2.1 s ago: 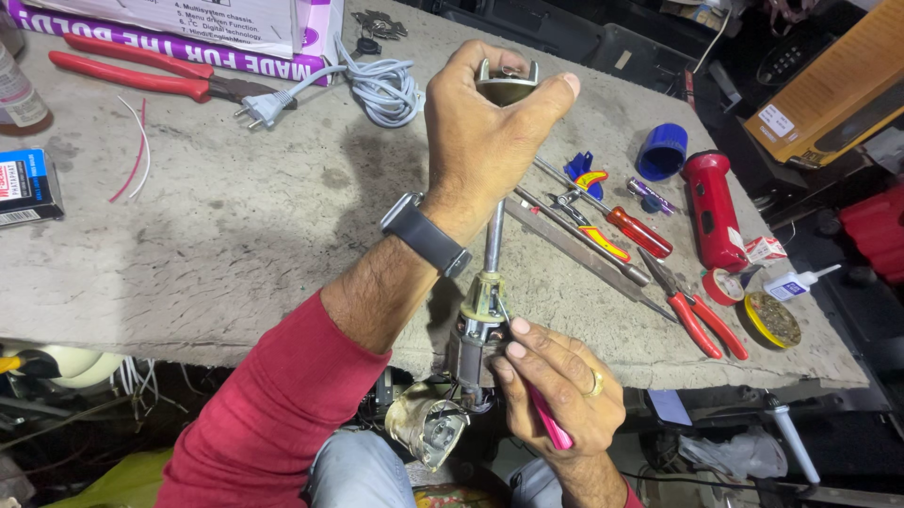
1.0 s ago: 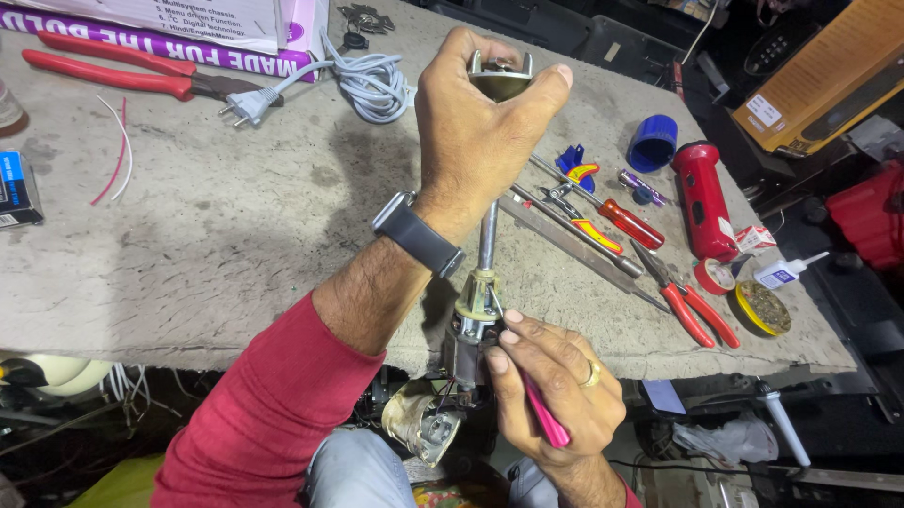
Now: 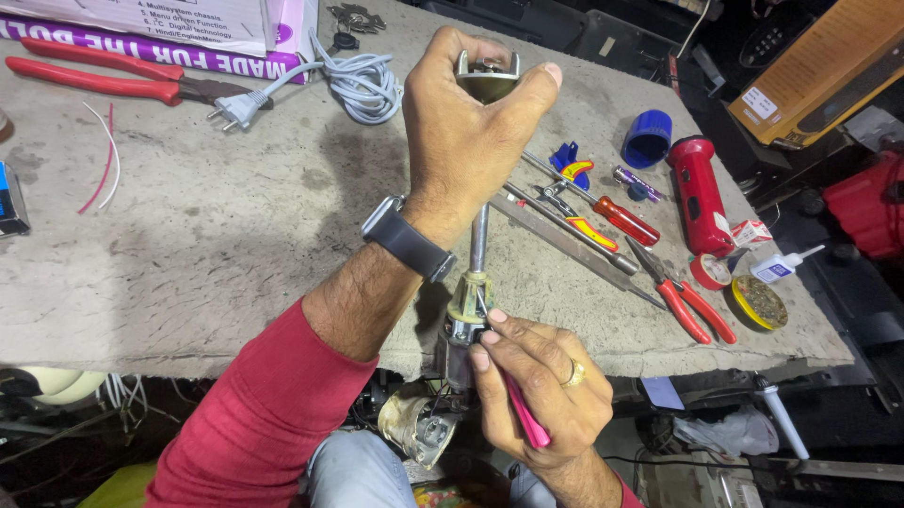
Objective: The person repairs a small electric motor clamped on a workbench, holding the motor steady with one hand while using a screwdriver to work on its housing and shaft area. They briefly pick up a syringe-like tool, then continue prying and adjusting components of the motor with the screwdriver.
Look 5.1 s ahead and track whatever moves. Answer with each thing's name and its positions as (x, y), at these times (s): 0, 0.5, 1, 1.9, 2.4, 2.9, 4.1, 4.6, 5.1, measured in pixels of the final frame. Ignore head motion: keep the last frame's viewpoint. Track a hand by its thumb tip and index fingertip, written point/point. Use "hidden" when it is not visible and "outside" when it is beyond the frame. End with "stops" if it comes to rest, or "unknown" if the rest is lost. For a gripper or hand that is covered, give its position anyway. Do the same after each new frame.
electric motor with long shaft: (472, 295) (467, 297) (469, 291) (491, 290) (488, 289) (484, 297) (470, 287) stops
small pink screwdriver: (513, 389) (515, 394) (513, 379) (532, 376) (528, 365) (547, 383) (514, 367) (507, 355) (512, 355)
left hand: (546, 71)/(504, 69) (544, 73)/(500, 71) (540, 80)/(500, 76) (566, 119)/(520, 101) (558, 126)/(516, 105) (558, 113)/(494, 100) (524, 106)/(498, 106) stops
right hand: (481, 343)/(497, 343) (482, 345)/(497, 341) (483, 336)/(498, 336) (501, 339)/(518, 331) (500, 328)/(514, 325) (515, 347)/(532, 336) (484, 334)/(498, 328) (479, 322)/(490, 320) (481, 323)/(494, 317)

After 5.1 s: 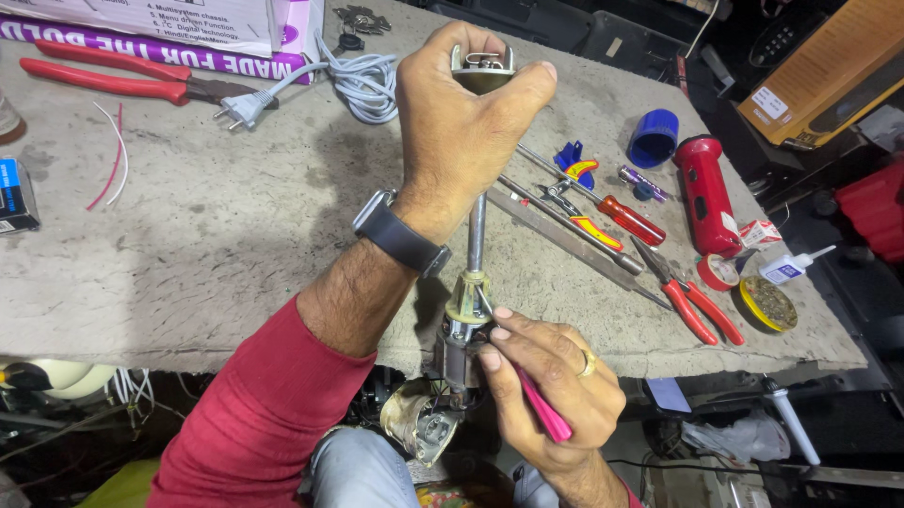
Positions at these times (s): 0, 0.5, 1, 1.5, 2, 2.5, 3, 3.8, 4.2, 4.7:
small pink screwdriver: (527, 384) (526, 391) (525, 382) (506, 388) (517, 394) (515, 398) (531, 391) (513, 386) (523, 385) (527, 388)
left hand: (541, 71)/(505, 72) (537, 71)/(503, 73) (532, 71)/(500, 70) (528, 62)/(492, 64) (546, 43)/(500, 69) (544, 44)/(504, 71) (522, 22)/(488, 64) (513, 29)/(478, 58) (521, 29)/(479, 58) (525, 30)/(482, 59)

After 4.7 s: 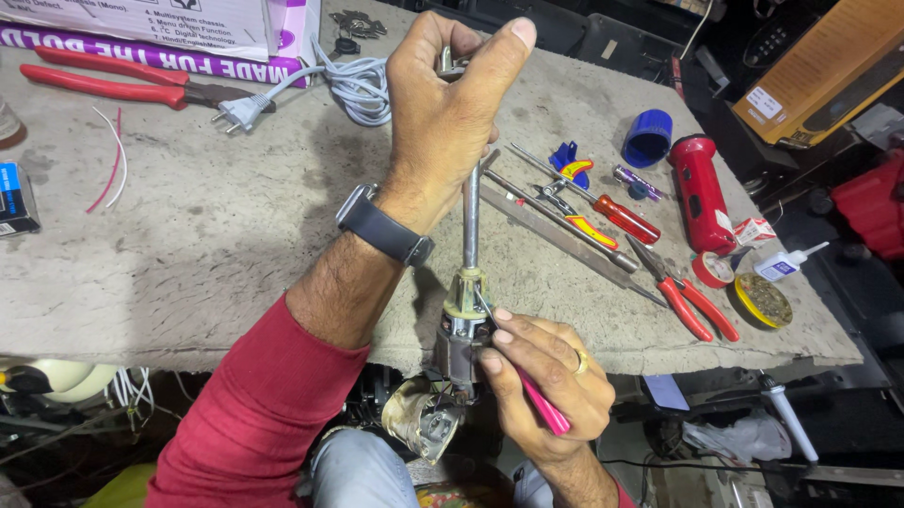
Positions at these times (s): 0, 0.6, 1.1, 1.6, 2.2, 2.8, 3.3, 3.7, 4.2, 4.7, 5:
small pink screwdriver: (527, 380) (542, 375) (536, 370) (528, 379) (518, 382) (516, 378) (512, 373) (515, 375) (512, 381) (510, 382) (503, 380)
left hand: (519, 34)/(479, 63) (519, 39)/(481, 52) (520, 44)/(477, 70) (495, 21)/(478, 68) (501, 33)/(478, 74) (526, 54)/(481, 70) (534, 45)/(485, 68) (529, 53)/(485, 71) stops
right hand: (486, 347)/(504, 334) (503, 343)/(520, 332) (498, 337)/(515, 325) (490, 345)/(509, 335) (480, 343)/(499, 336) (480, 338)/(501, 330) (479, 333)/(497, 328) (484, 337)/(497, 335) (478, 340)/(493, 333) (476, 338)/(492, 333) (472, 334)/(486, 328)

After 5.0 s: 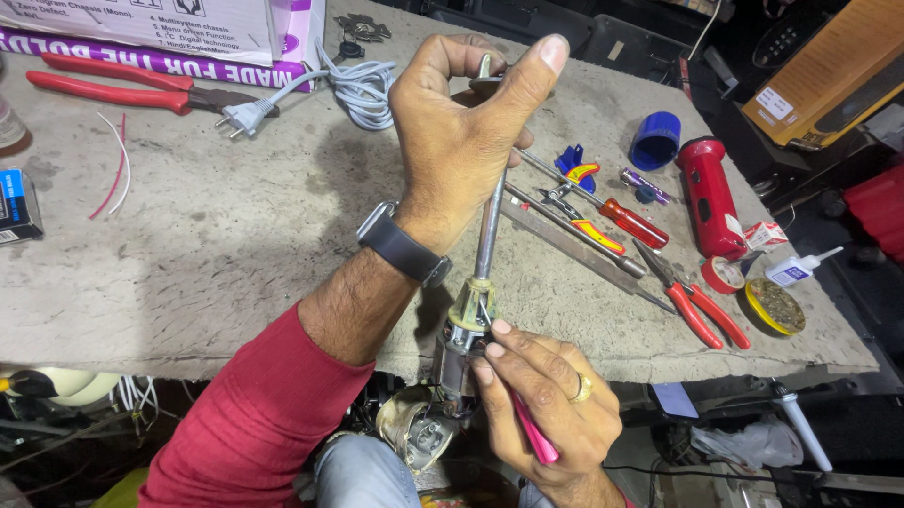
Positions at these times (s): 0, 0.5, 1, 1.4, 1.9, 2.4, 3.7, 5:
electric motor with long shaft: (475, 301) (471, 306) (468, 302) (465, 309) (465, 303) (467, 302) (453, 304) (459, 312)
small pink screwdriver: (518, 402) (523, 399) (512, 399) (535, 413) (517, 409) (522, 412) (498, 403) (524, 405)
left hand: (549, 59)/(498, 72) (546, 52)/(495, 69) (545, 59)/(498, 71) (548, 51)/(486, 66) (540, 49)/(502, 67) (530, 51)/(500, 76) (520, 45)/(492, 67) (511, 49)/(484, 79)
right hand: (484, 352)/(500, 347) (486, 357)/(501, 352) (480, 352)/(494, 348) (496, 364)/(513, 353) (483, 369)/(504, 363) (482, 373)/(504, 363) (466, 354)/(482, 350) (482, 367)/(499, 356)

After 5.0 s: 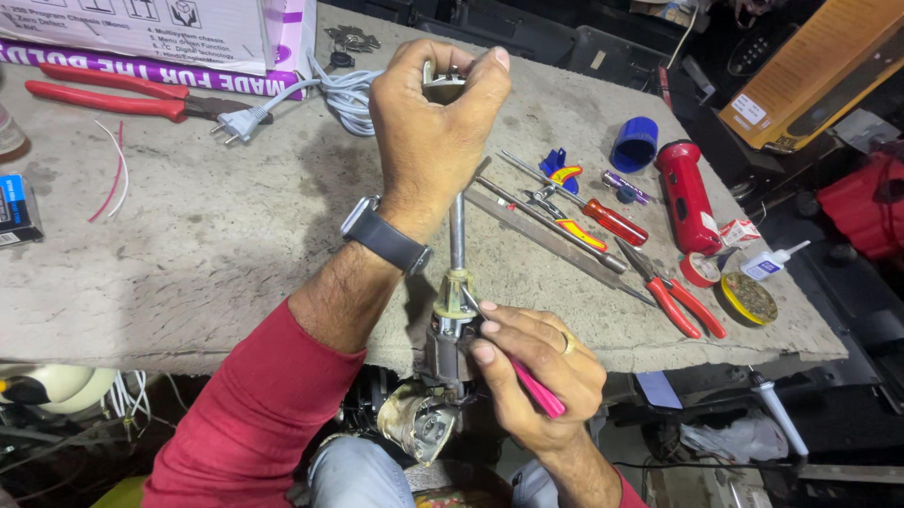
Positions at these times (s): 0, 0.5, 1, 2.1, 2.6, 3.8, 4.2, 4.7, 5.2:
electric motor with long shaft: (456, 292) (460, 288) (454, 287) (453, 282) (457, 291) (473, 242) (451, 241) (472, 218) (472, 218)
small pink screwdriver: (517, 367) (509, 379) (504, 374) (501, 375) (518, 379) (516, 269) stops
red screwdriver handle: (614, 223) (614, 223) (614, 223) (614, 223) (614, 223) hidden (526, 122) (531, 131) (547, 178)
long steel screwdriver blade: (541, 178) (541, 178) (541, 178) (541, 178) (541, 178) (554, 121) (652, 36) (656, 43) (887, 59)
left hand: (497, 56)/(474, 83) (495, 60)/(475, 78) (498, 55)/(477, 74) (492, 52)/(473, 71) (496, 51)/(474, 59) (515, 28)/(471, 41) (477, 87)/(440, 74) (551, 97)/(517, 48) (599, 205)/(565, 213)
right hand: (478, 339)/(494, 327) (475, 343)/(489, 330) (469, 332)/(481, 331) (466, 328)/(479, 324) (482, 345)/(498, 333) (596, 151)/(598, 147) (610, 44)/(602, 55) (625, 32)/(614, 35) outside

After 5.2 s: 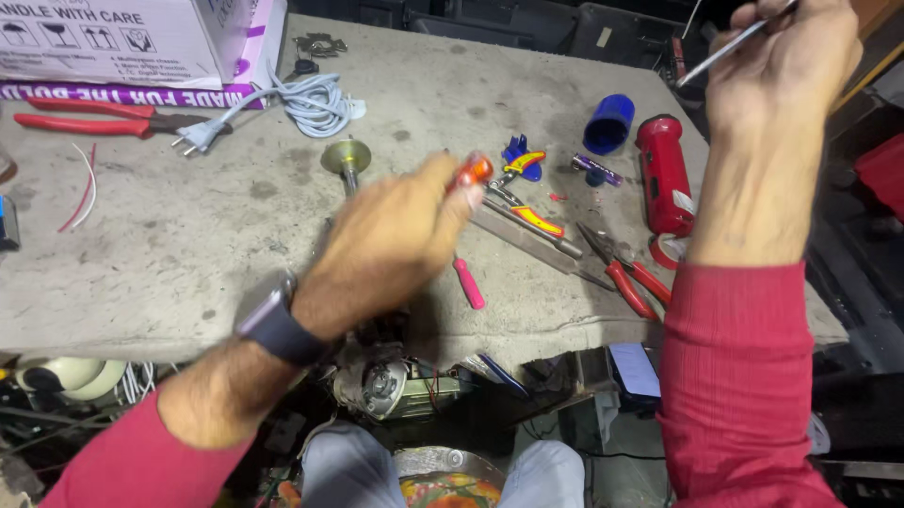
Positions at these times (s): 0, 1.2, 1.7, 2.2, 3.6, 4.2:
electric motor with long shaft: (356, 212) (362, 259) (373, 248) (368, 248) (355, 245) (361, 254)
red screwdriver handle: (470, 175) (518, 193) stops
long steel screwdriver blade: (742, 38) (468, 264) (532, 309) (413, 332) (397, 316) (411, 339)
left hand: (463, 202)/(445, 210) (398, 75)/(351, 61) (392, 66)/(353, 66) (387, 56)/(355, 66) (371, 43)/(347, 42) (365, 44)/(350, 45)
right hand: outside (474, 296)/(479, 252) (526, 324)/(515, 301) (410, 319)/(420, 295) (398, 292)/(401, 282) (408, 311)/(412, 298)

